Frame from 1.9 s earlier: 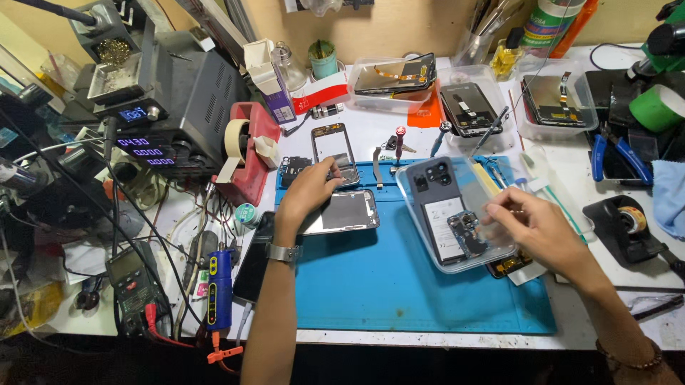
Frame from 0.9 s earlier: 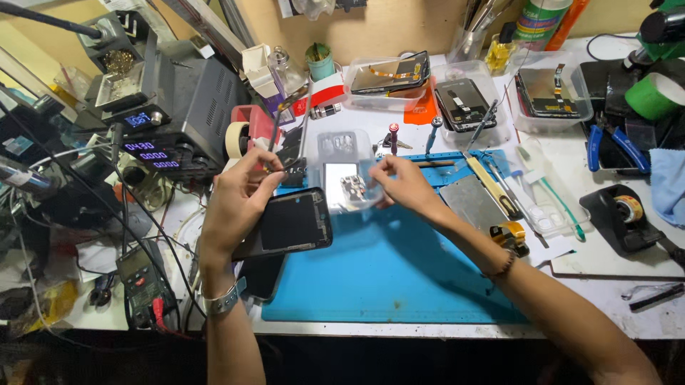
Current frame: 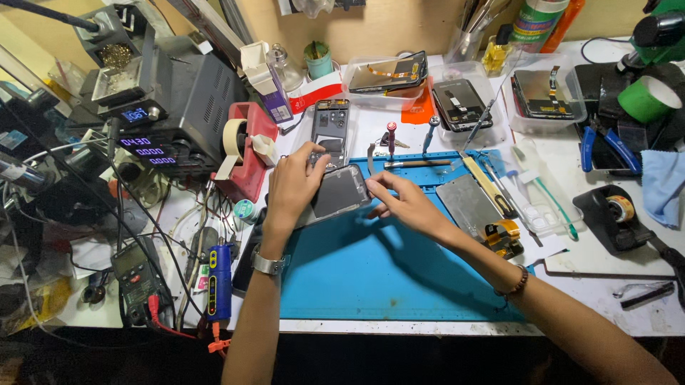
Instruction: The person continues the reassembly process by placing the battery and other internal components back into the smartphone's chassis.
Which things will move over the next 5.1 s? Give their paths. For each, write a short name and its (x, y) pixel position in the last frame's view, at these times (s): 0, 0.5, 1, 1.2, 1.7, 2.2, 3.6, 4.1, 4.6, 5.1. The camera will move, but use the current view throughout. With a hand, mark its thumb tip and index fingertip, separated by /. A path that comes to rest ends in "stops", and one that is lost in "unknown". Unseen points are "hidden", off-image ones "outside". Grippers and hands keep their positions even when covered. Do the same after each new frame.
phone chassis: (330, 196) (410, 203) (411, 201) (414, 203) (410, 197) (371, 201) (393, 213) (394, 211) (392, 209) (388, 207)
left hand: (328, 165)/(327, 162) (401, 190)/(403, 188) (395, 196)/(395, 191) (399, 192)/(398, 192) (392, 187)/(391, 187) (374, 184)/(398, 177) (373, 179)/(412, 189) (376, 176)/(417, 189) (366, 169)/(418, 183) (364, 167)/(415, 181)
right hand: (369, 188)/(364, 193) (437, 163)/(426, 171) (445, 176)/(441, 160) (438, 187)/(435, 167) (443, 205)/(431, 156) (504, 150)/(462, 158) (420, 221)/(414, 214) (417, 215)/(414, 218) (449, 182)/(447, 157) (467, 179)/(461, 150)

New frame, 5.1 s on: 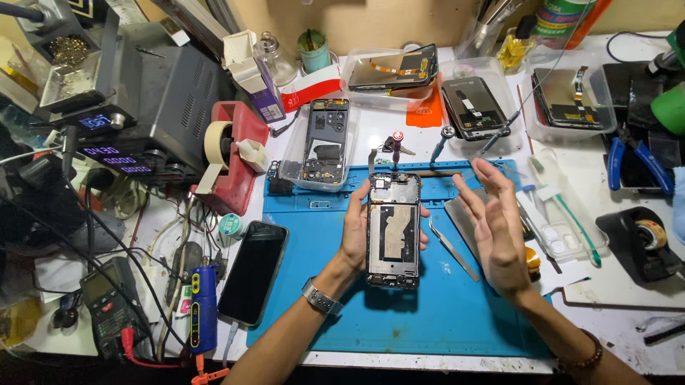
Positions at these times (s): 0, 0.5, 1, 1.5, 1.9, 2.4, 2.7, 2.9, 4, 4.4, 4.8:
left hand: (365, 184)/(423, 199) (372, 183)/(417, 195) (367, 184)/(404, 199) (362, 185)/(404, 193) (367, 191)/(408, 202) (368, 186)/(412, 204) (366, 187)/(411, 204) (366, 188)/(410, 205) (376, 189)/(420, 199) (382, 197)/(421, 207) (387, 203)/(422, 208)
right hand: (491, 212)/(480, 170) (408, 272)/(419, 204) (389, 309)/(368, 251) (400, 300)/(378, 257) (411, 259)/(416, 257) (448, 231)/(423, 207) (463, 222)/(430, 202) (467, 219)/(430, 201) (429, 233)/(428, 214) (426, 238)/(420, 221) (426, 239)/(421, 223)

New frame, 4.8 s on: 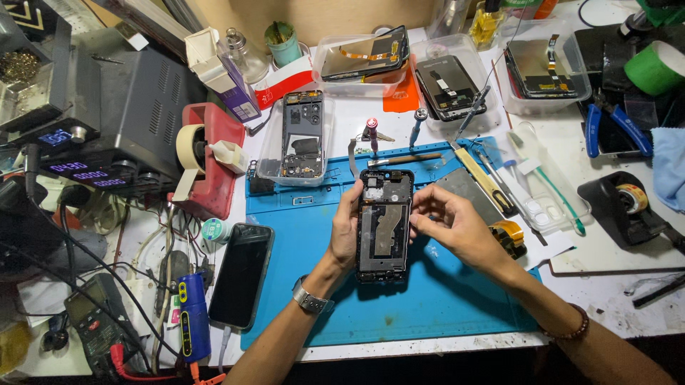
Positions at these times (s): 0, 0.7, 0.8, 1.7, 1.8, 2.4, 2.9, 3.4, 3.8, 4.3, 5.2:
phone chassis: (384, 227) (386, 227) (386, 228) (385, 229) (385, 228) (388, 230) (387, 233) (350, 204) (345, 201) stops
left hand: (367, 191)/(403, 194) (369, 196)/(404, 197) (372, 196)/(407, 197) (372, 195)/(409, 201) (372, 195)/(410, 202) (377, 196)/(415, 205) (377, 195)/(416, 202) (315, 178)/(368, 183) (308, 176)/(358, 179) (310, 178)/(361, 183) (306, 175)/(353, 179)
right hand: (410, 225)/(404, 209) (408, 228)/(408, 215) (406, 227)/(408, 215) (408, 223)/(407, 220) (412, 222)/(411, 220) (406, 223)/(405, 226) (411, 224)/(411, 228) (416, 224)/(402, 218) (416, 233)/(401, 234) (411, 238)/(397, 238) (408, 253)/(392, 259)

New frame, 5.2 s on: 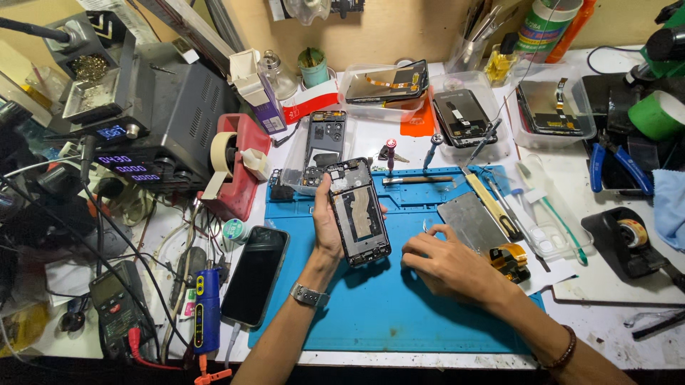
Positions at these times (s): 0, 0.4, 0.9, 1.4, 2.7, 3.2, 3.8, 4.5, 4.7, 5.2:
phone chassis: (359, 212) (357, 209) (360, 212) (361, 213) (359, 213) (369, 219) (389, 236) (392, 240) stops
left hand: (328, 184)/(371, 191) (328, 183)/(372, 192) (330, 184)/(373, 190) (333, 185)/(375, 191) (329, 183)/(373, 189) (338, 190)/(384, 196) (378, 200)/(416, 214) (384, 200)/(420, 213) (384, 199)/(421, 214) (385, 204)/(424, 225)
right hand: (417, 266)/(401, 270) (428, 246)/(418, 241) (433, 237)/(420, 227) (429, 243)/(411, 234) (434, 247)/(428, 263) (433, 238)/(414, 226) (423, 233)/(417, 222) (424, 236)/(421, 228) stops

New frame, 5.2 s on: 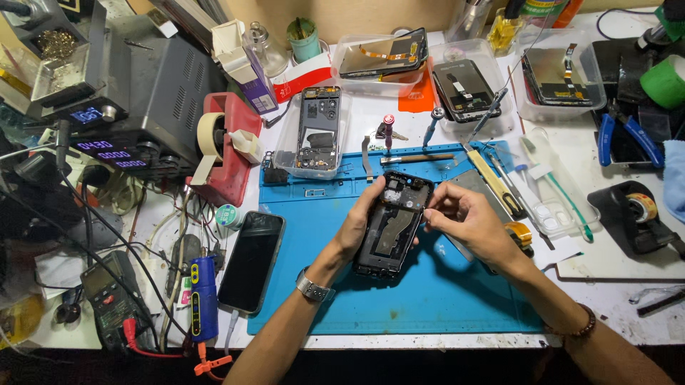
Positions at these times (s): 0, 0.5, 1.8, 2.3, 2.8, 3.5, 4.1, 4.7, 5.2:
phone chassis: (394, 226) (381, 215) (385, 220) (388, 223) (387, 223) (388, 224) (402, 220) (366, 203) (384, 195)
left hand: (384, 188)/(424, 209) (364, 173)/(408, 189) (396, 211)/(396, 185) (374, 227)/(384, 180) (380, 195)/(387, 176) (383, 195)/(390, 189) (398, 213)/(402, 184) (346, 172)/(403, 173) (387, 185)/(373, 165)
right hand: (424, 221)/(425, 216) (431, 208)/(420, 198) (400, 253)/(408, 257) (408, 243)/(411, 244) (481, 214)/(484, 218) (497, 271)/(522, 238) (452, 210)/(441, 169) (462, 168)/(451, 160) (413, 247)/(404, 224)

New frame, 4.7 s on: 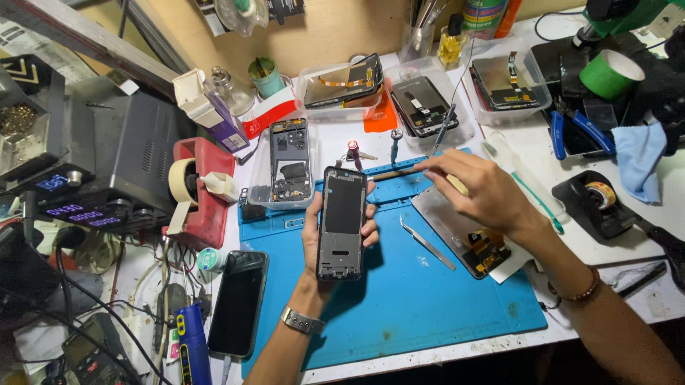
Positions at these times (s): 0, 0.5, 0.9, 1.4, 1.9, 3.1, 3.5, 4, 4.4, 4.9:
phone chassis: (342, 224) (358, 214) (364, 198) (367, 199) (386, 177) (388, 177) (367, 200) (344, 207) (351, 212) (356, 214)
left hand: (317, 197)/(375, 189) (358, 204)/(345, 185) (352, 210)/(346, 192) (357, 212)/(348, 197) (375, 218)/(373, 201) (389, 227)/(371, 197) (385, 219)/(350, 184) (355, 214)/(361, 201) (347, 209)/(376, 208) (329, 202)/(374, 205)
right hand: (426, 179)/(415, 172) (391, 261)/(380, 240) (387, 234)/(375, 222) (380, 251)/(372, 217) (391, 231)/(388, 196) (399, 227)/(401, 197) (389, 247)/(381, 218) (379, 266)/(377, 218) (381, 257)/(377, 221) (386, 239)/(387, 194)

